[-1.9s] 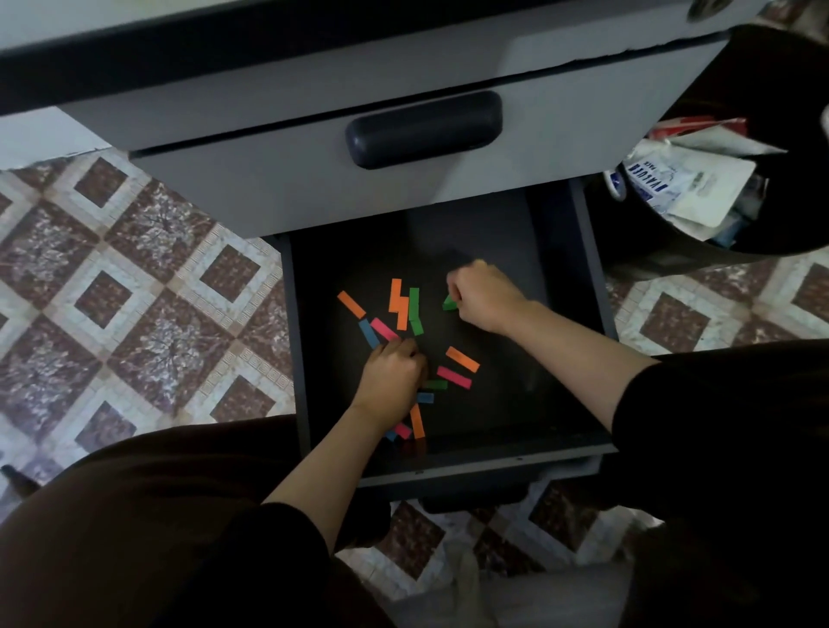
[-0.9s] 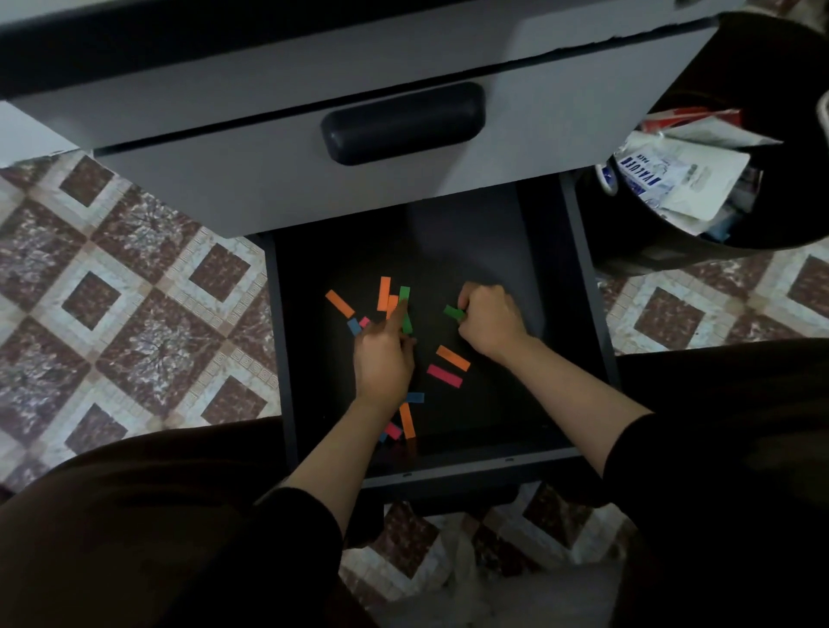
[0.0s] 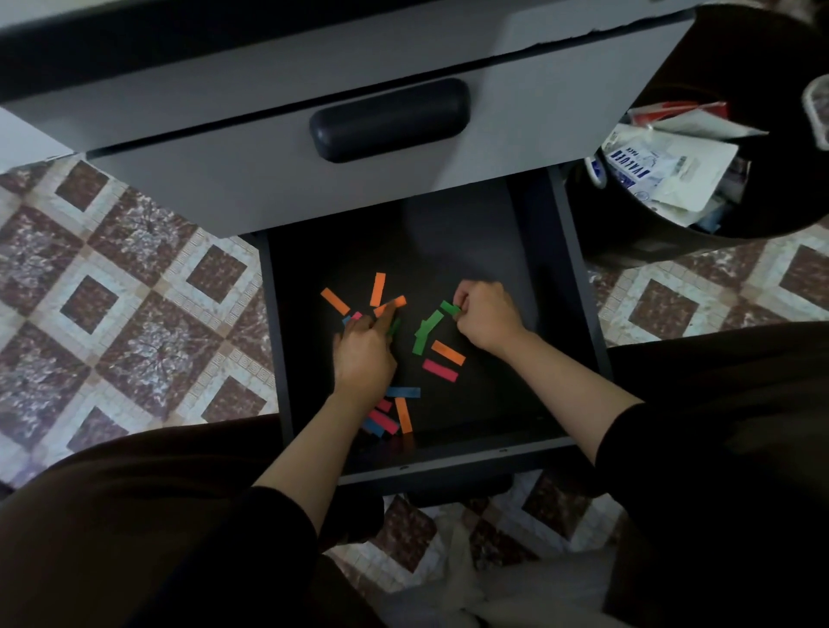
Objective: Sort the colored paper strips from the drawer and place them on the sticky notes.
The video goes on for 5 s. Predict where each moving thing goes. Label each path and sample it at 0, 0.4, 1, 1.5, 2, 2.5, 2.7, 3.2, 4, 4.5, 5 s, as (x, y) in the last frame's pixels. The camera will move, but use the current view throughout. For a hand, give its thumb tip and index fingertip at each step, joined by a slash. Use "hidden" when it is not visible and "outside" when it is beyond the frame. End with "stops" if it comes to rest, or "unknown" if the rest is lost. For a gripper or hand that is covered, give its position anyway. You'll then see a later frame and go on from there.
green paper strips: (438, 319) (434, 321) (440, 325) (416, 317) (418, 311) (461, 282) (452, 286) (451, 279) (454, 286) (436, 303) (438, 298)
left hand: (386, 339)/(389, 291) (413, 332)/(407, 319) (420, 338)/(419, 327) (393, 334)/(391, 332) (393, 327)/(392, 323) (438, 300)/(441, 283) (430, 290)/(433, 275) (427, 286)/(426, 266) (439, 278)/(436, 261) (452, 306)/(450, 275) (438, 296)/(433, 283)
right hand: (459, 317)/(451, 301) (458, 316)/(453, 297) (466, 313)/(458, 304) (482, 309)/(468, 313) (500, 305)/(487, 312) (479, 285)/(459, 279) (468, 286)/(445, 284) (463, 265)/(448, 267) (453, 275)/(443, 271) (456, 292)/(450, 280) (448, 303)/(443, 292)

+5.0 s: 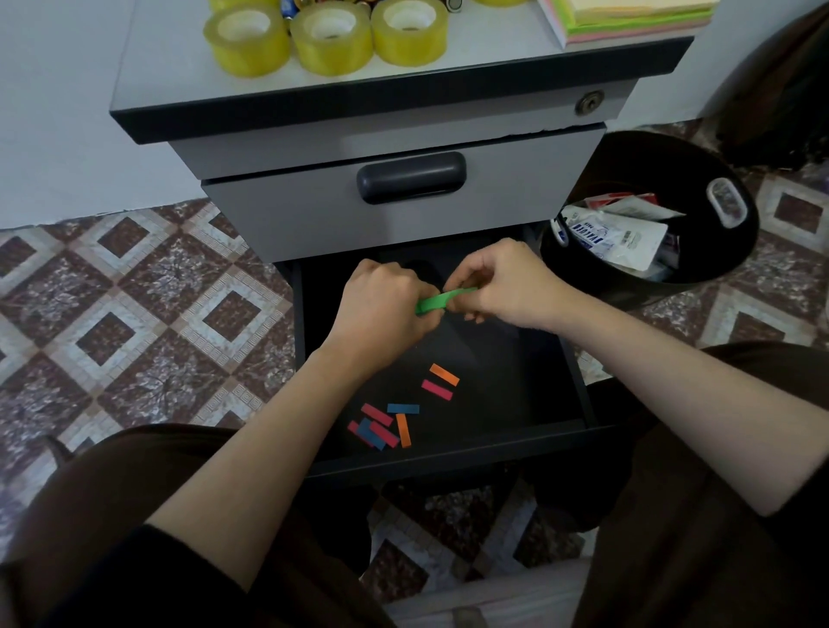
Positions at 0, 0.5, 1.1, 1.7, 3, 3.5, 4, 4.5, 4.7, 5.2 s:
green paper strips: (440, 300) (437, 295) (435, 299) (445, 303) (448, 299) (419, 317) (466, 222) (552, 53) outside outside
left hand: (441, 298)/(437, 291) (435, 287)/(429, 273) (437, 291)/(431, 278) (443, 302)/(443, 282) (443, 297)/(440, 281) (421, 318)/(410, 303) (456, 232)/(451, 212) (539, 71)/(528, 61) outside (520, 53)/(520, 38)
right hand: (448, 304)/(445, 296) (441, 311)/(458, 277) (448, 305)/(449, 288) (443, 298)/(441, 287) (440, 304)/(436, 291) (427, 312)/(414, 298) (475, 221)/(452, 196) (560, 57)/(538, 45) outside outside

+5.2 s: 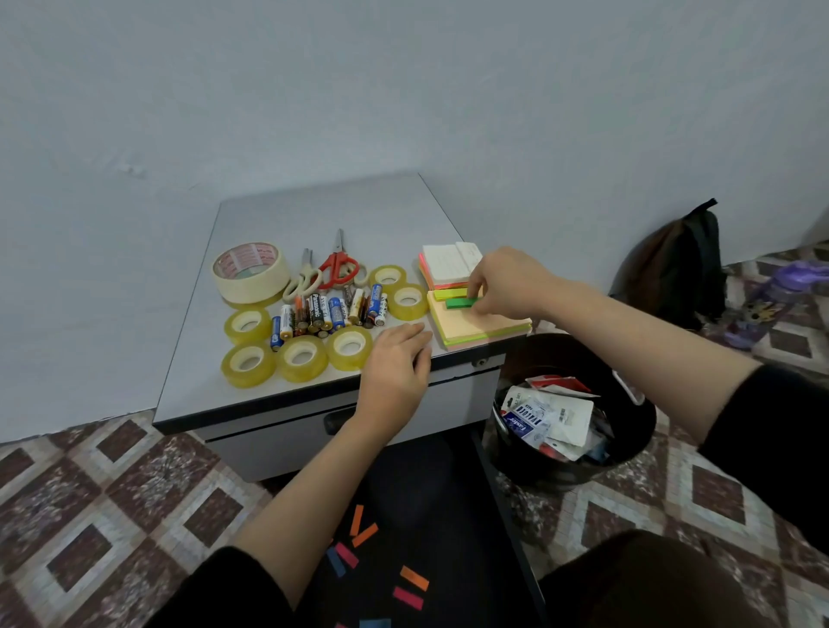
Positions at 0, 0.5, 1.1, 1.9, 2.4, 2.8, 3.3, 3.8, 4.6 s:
left hand: (423, 349)/(424, 335) (425, 348)/(425, 332) (423, 347)/(423, 329) (366, 496)/(372, 472) (357, 423)/(367, 405) (351, 485)/(360, 472) (342, 544)/(340, 545) outside/(392, 611) (350, 535)/(352, 534)
right hand: (475, 299)/(467, 296) (474, 296)/(467, 295) (474, 295)/(468, 293) (465, 348)/(455, 348) (463, 315)/(450, 307) (426, 410)/(423, 409) (412, 530)/(405, 527) (425, 574)/(422, 567) (409, 579)/(414, 569)

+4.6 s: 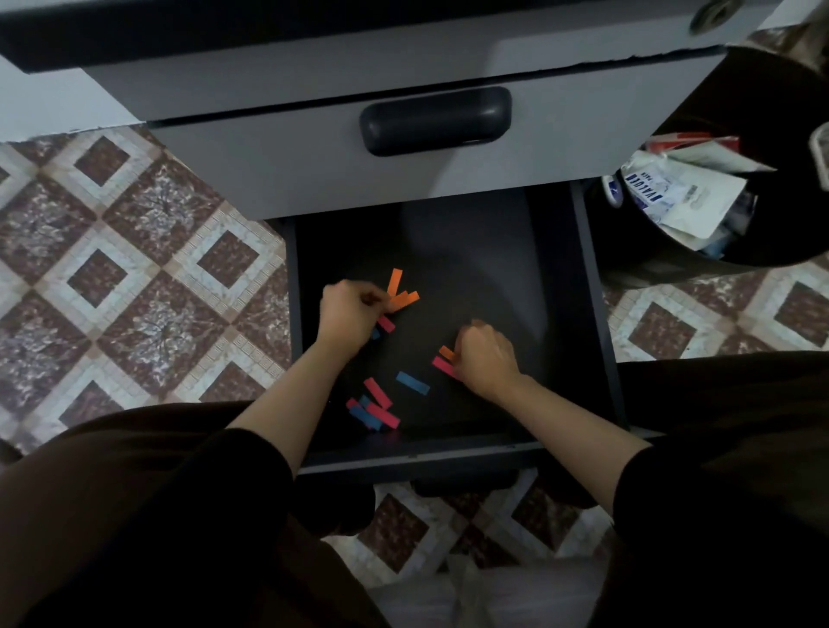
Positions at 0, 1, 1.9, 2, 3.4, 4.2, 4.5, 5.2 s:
orange paper strips: (398, 300) (361, 296) (360, 304) (360, 308) (377, 329) (457, 301) (498, 264) (517, 241)
left hand: (386, 301)/(388, 299) (357, 277)/(359, 280) (351, 291)/(344, 283) (355, 297)/(347, 289) (369, 334)/(373, 339) (434, 310)/(442, 295) (474, 276)/(483, 265) (494, 242)/(496, 225)
right hand: (452, 353)/(458, 344) (422, 311)/(409, 306) (416, 320)/(413, 305) (419, 330)/(414, 316) (506, 337)/(487, 337) (532, 285)/(514, 275) (524, 249)/(520, 243) (515, 227)/(508, 227)

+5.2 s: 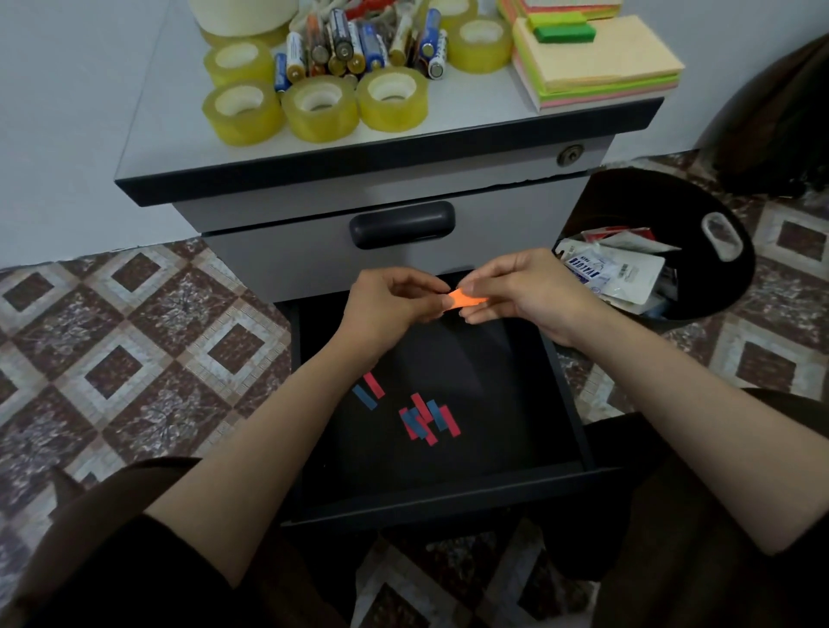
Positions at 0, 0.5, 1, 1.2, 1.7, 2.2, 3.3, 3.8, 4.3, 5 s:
orange paper strips: (465, 299) (452, 301) (444, 299) (444, 300) (449, 307) (454, 302) (439, 317) (430, 335) (488, 240) (567, 69)
left hand: (449, 301)/(449, 289) (450, 305)/(456, 287) (443, 297)/(443, 284) (442, 296)/(440, 287) (450, 305)/(451, 293) (436, 319)/(436, 283) (439, 318)/(441, 303) (432, 328)/(429, 314) (481, 243)/(481, 228) (560, 82)/(553, 57)
right hand: (462, 289)/(458, 290) (453, 309)/(449, 296) (457, 303)/(469, 276) (455, 301)/(464, 290) (454, 302)/(449, 293) (462, 297)/(459, 297) (440, 309)/(439, 302) (435, 328)/(430, 319) (494, 233)/(483, 213) (591, 63)/(573, 66)

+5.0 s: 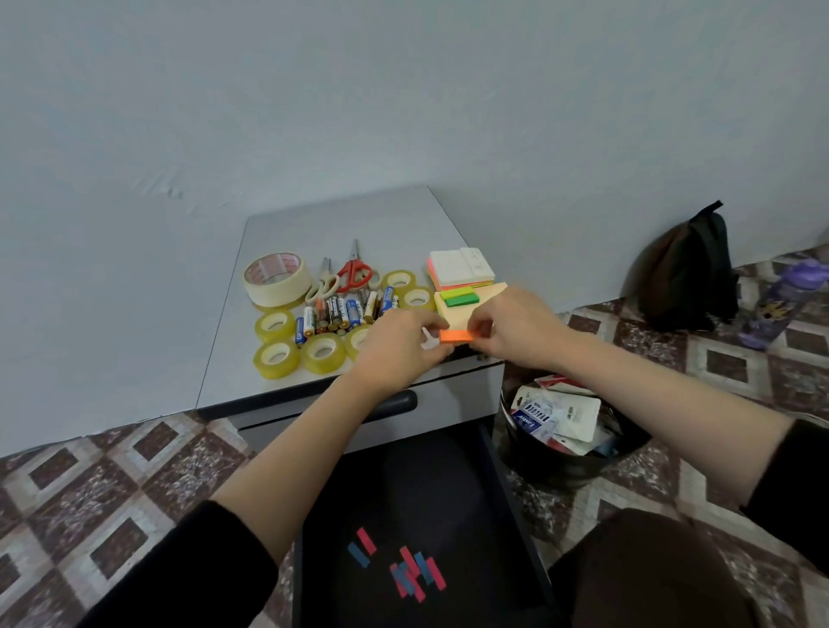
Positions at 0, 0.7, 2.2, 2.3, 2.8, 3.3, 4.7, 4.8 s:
orange paper strips: (455, 335) (466, 309) (458, 309) (457, 309) (459, 309) (467, 311) hidden hidden
left hand: (452, 343)/(449, 326) (429, 338)/(431, 329) (429, 338)/(429, 334) (427, 338)/(428, 337) (427, 342)/(428, 343) (392, 466)/(398, 458) (356, 549)/(370, 531) (354, 545)/(366, 533)
right hand: (468, 330)/(463, 325) (480, 299)/(474, 300) (472, 311)/(454, 311) (471, 311)/(451, 310) (470, 316)/(454, 314) (450, 441)/(446, 448) (436, 569)/(439, 564) (436, 570)/(439, 567)

